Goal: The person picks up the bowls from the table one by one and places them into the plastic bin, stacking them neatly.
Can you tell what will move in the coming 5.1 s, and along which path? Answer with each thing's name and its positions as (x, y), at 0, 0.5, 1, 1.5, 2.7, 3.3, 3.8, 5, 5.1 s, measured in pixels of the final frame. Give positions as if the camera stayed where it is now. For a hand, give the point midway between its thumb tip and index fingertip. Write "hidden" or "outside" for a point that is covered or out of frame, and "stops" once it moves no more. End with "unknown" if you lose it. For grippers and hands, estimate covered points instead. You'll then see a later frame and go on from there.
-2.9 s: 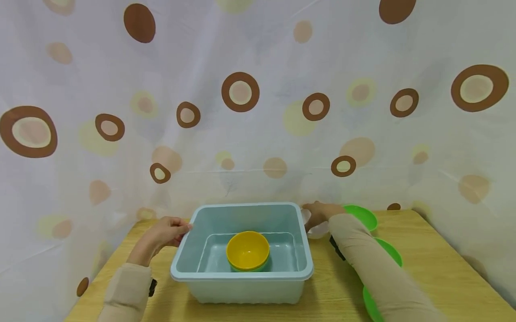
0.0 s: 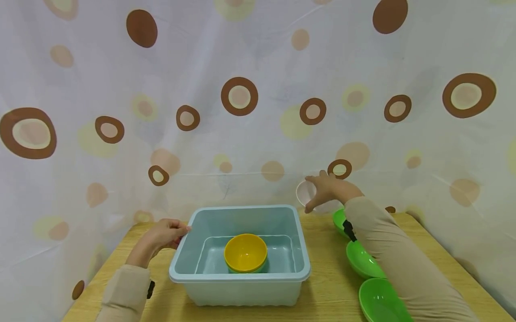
white bowl: (317, 197) (308, 192) (298, 185) (282, 187) (253, 208) (244, 218) (242, 230) (244, 250) (244, 250)
right hand: (309, 193) (301, 188) (292, 182) (276, 185) (247, 205) (238, 218) (238, 229) (240, 248) (240, 249)

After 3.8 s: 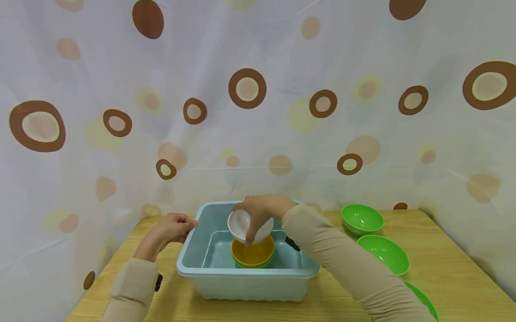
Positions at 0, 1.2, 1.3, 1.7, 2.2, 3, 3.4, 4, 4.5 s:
white bowl: (250, 225) (252, 246) stops
right hand: (245, 225) (248, 243) (248, 244) (248, 245) (248, 243) (246, 221) (268, 207) (320, 200) (355, 227)

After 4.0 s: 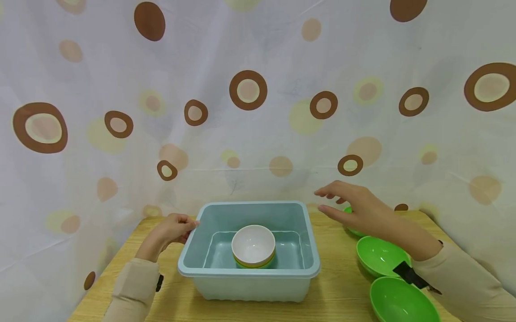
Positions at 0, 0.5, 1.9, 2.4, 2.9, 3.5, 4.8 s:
green bowl: (404, 302) (404, 302) hidden hidden hidden (389, 266) (306, 209)
right hand: (321, 201) (356, 228) unknown

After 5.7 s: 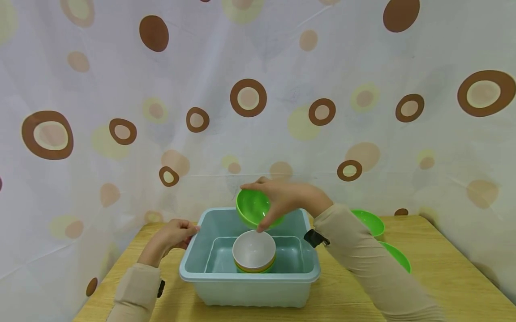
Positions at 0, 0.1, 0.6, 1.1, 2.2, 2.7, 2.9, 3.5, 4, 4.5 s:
green bowl: (260, 208) (258, 210) (253, 221) (251, 232) (254, 247) stops
right hand: (255, 207) (253, 208) (248, 219) (246, 231) (250, 248) (249, 247) (250, 247) (245, 238) (257, 211) (293, 199)

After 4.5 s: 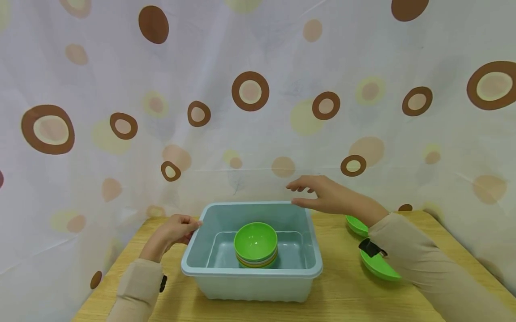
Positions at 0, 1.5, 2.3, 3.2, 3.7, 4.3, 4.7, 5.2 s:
green bowl: (386, 260) (386, 260) (388, 258) (386, 258) (384, 250) (372, 232) (361, 224) (349, 209)
right hand: (295, 196) (370, 239) (377, 251) (376, 250) (373, 244) (361, 229) (350, 220) (338, 206)

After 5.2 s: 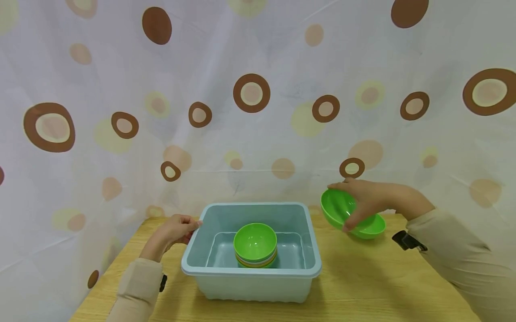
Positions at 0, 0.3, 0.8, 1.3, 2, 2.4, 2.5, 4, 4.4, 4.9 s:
green bowl: (348, 209) (341, 206) (320, 199) (289, 197) (261, 206) (255, 213) (254, 215) (255, 240) stops
right hand: (337, 206) (331, 202) (312, 198) (283, 195) (256, 205) (250, 212) (250, 214) (250, 239) stops

